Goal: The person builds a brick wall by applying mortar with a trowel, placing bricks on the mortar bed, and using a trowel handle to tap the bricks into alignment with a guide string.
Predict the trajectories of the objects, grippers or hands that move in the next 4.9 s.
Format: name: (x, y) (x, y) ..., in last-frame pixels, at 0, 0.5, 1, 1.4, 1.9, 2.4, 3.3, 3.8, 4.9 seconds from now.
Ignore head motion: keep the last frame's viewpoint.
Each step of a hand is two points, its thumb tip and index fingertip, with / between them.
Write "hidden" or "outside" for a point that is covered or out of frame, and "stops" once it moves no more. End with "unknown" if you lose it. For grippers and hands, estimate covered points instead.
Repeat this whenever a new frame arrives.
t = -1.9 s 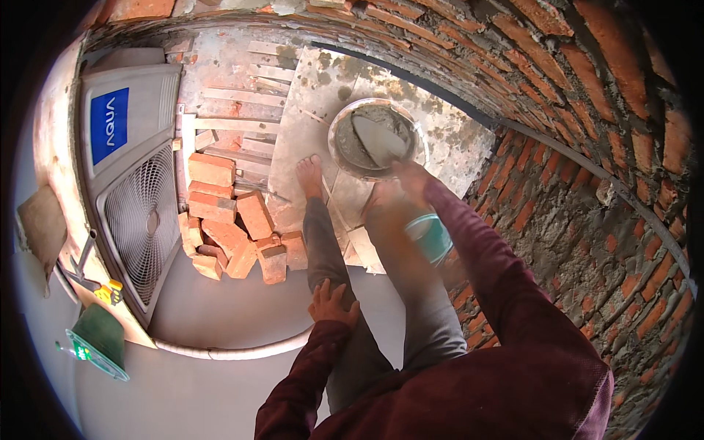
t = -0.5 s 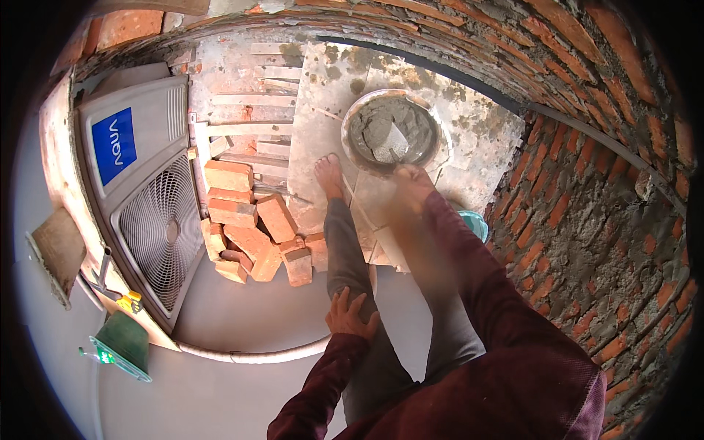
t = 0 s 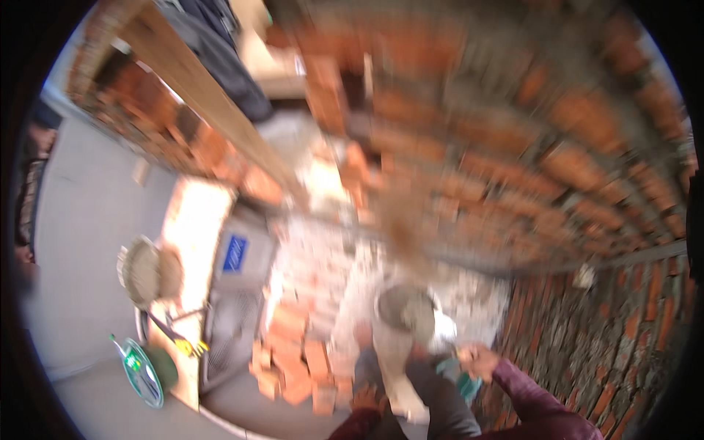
left hand: (387, 399)/(375, 385) (282, 281)/(277, 263) unknown

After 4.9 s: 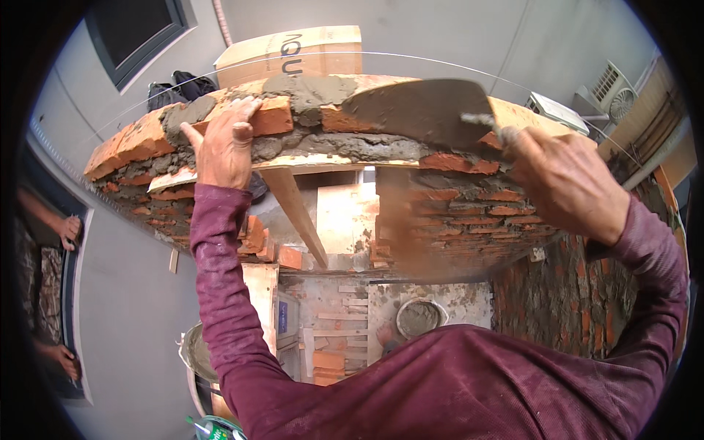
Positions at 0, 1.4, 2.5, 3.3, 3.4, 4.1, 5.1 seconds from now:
large pointed mason's trowel: (435, 113) (476, 255) (432, 310) (430, 324) (431, 324) (423, 325) (550, 263)
left hand: (246, 127)/(257, 105) (264, 154)/(258, 120) (444, 390)/(427, 384) (438, 392)/(428, 389) (438, 393)/(428, 390) (438, 395)/(429, 392) (409, 347)/(400, 345)
right hand: (535, 164)/(524, 142) (529, 289)/(534, 274) (451, 316)/(449, 312) (440, 338)/(440, 334) (442, 337)/(445, 334) (428, 340)/(428, 339) (597, 283)/(586, 276)

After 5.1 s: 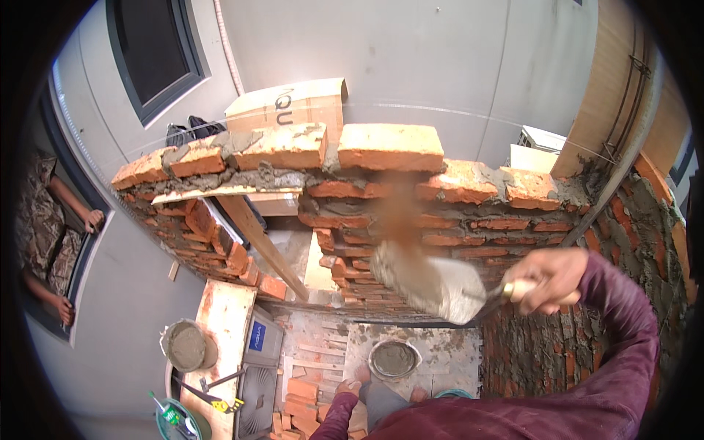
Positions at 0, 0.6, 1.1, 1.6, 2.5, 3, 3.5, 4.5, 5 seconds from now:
large pointed mason's trowel: (449, 288) (365, 95) (344, 169) (356, 149) (380, 169) (343, 74) (424, 66) (412, 356) (407, 371)
left hand: (360, 382)/(354, 380) (315, 364)/(314, 366) (282, 283)/(289, 280) (291, 176)/(286, 149) (282, 169)/(285, 152) (275, 174)/(279, 154) (274, 212)/(275, 190) (401, 434)/(389, 424) (395, 434)/(385, 426)
right hand: (524, 313)/(509, 305) (441, 98)/(438, 96) (412, 209)/(420, 192) (405, 166)/(417, 170) (441, 196)/(436, 176) (407, 69)/(398, 58) (520, 74)/(501, 60) (421, 370)/(423, 363) (416, 385)/(413, 384)

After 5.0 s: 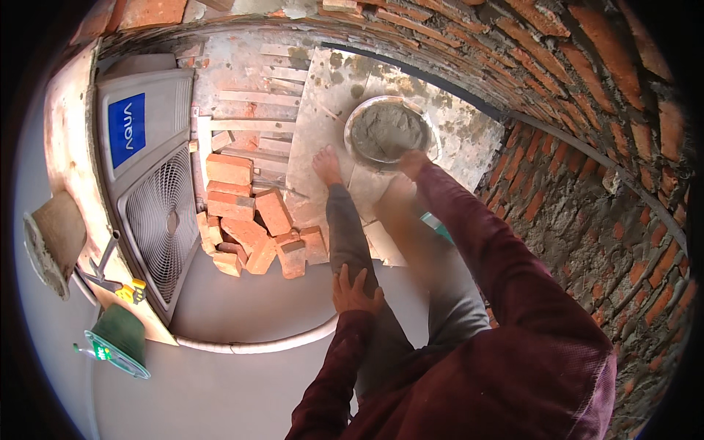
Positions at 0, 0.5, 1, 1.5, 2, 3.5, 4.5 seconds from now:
left hand: (378, 291)/(365, 271) (377, 286)/(363, 267) (358, 207)/(336, 183) (281, 191)/(277, 181) unknown
right hand: (407, 175)/(403, 171) (431, 190)/(425, 179) unknown

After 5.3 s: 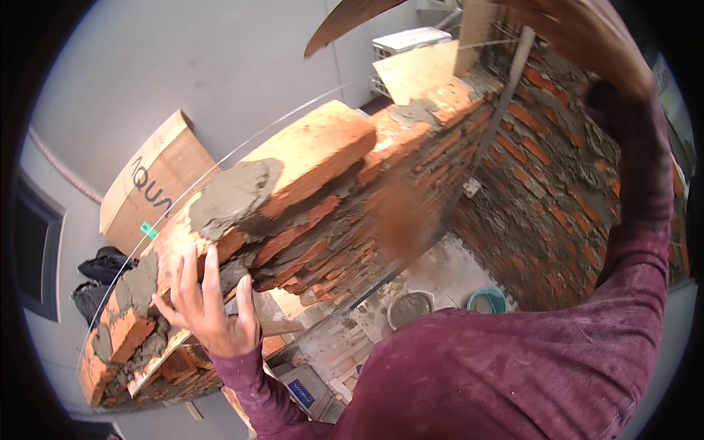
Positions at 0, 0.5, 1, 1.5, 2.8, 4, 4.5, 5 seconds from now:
large pointed mason's trowel: (357, 15) (506, 265) (456, 331) (477, 298) (360, 333) (373, 315) (375, 313) (429, 307)
teal water bucket: (486, 302) (486, 302) (486, 302) (484, 305) (390, 336) (396, 332) (396, 333) (453, 308)
small trowel with pale wooden handle: (484, 305) (484, 305) (484, 305) hidden (399, 336) (417, 337) (419, 337) (450, 310)
left hand: (240, 282)/(213, 250) (394, 350)/(386, 338) (414, 400)/(405, 384) (417, 395)/(409, 383) (356, 371)/(358, 372) (367, 362)/(370, 367) (367, 363)/(371, 366) (393, 389)/(386, 381)
right hand: (501, 2)/outside (514, 297)/(518, 289) (467, 354)/(467, 350) (478, 320)/(480, 315) (386, 360)/(380, 351) (395, 345)/(390, 335) (397, 342)/(393, 335) (450, 338)/(447, 331)

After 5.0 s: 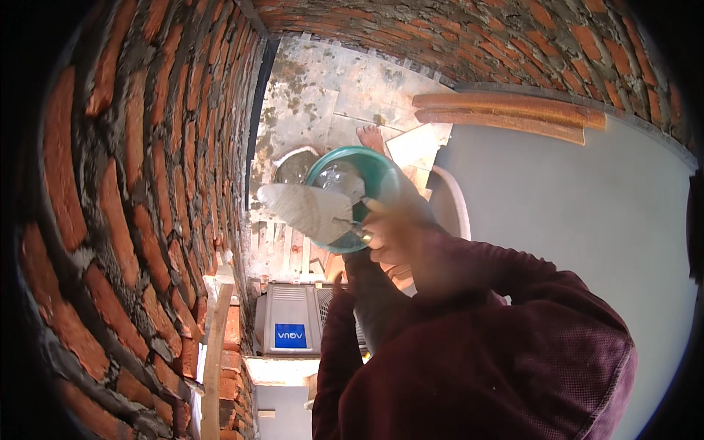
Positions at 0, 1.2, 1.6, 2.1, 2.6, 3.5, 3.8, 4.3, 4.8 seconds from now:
large pointed mason's trowel: (313, 212) (292, 130) (274, 140) (284, 68) (335, 101) (317, 116) (312, 121) (326, 145) (330, 131)
mortar bucket with white handle: (296, 169) (302, 174) (310, 143) (314, 115) (301, 115) (301, 115) (300, 121) (302, 124) (304, 125)
teal water bucket: (353, 196) (404, 86) stops
small trowel with pale wooden handle: (351, 188) (403, 88) stops
left hand: (353, 278)/(340, 270) (375, 261)/(364, 255) (375, 259)/(364, 254) (373, 261)/(362, 255) (370, 263)/(359, 257) (312, 204)/(302, 206) (285, 155)/(288, 153) (306, 177)/(306, 175) (302, 163)/(304, 169)
right hand: (376, 251)/(365, 233) (302, 162)/(302, 157) (302, 173)/(306, 165) (312, 96)/(312, 93) (356, 117)/(356, 111) (337, 119)/(335, 112) (325, 127)/(322, 121) (347, 167)/(343, 158) (343, 140)/(342, 133)

